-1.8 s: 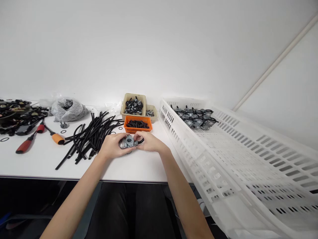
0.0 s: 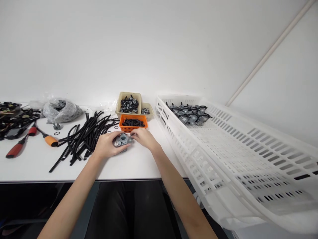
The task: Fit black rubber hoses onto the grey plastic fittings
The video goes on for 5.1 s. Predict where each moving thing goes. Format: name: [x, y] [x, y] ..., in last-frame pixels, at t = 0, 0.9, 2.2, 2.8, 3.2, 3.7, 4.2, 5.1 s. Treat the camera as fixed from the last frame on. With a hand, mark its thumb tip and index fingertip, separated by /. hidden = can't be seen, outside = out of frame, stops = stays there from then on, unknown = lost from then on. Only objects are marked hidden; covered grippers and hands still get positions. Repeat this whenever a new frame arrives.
left hand: [128, 145]/[124, 133] [124, 139]/[119, 128] [125, 141]/[120, 128] stops

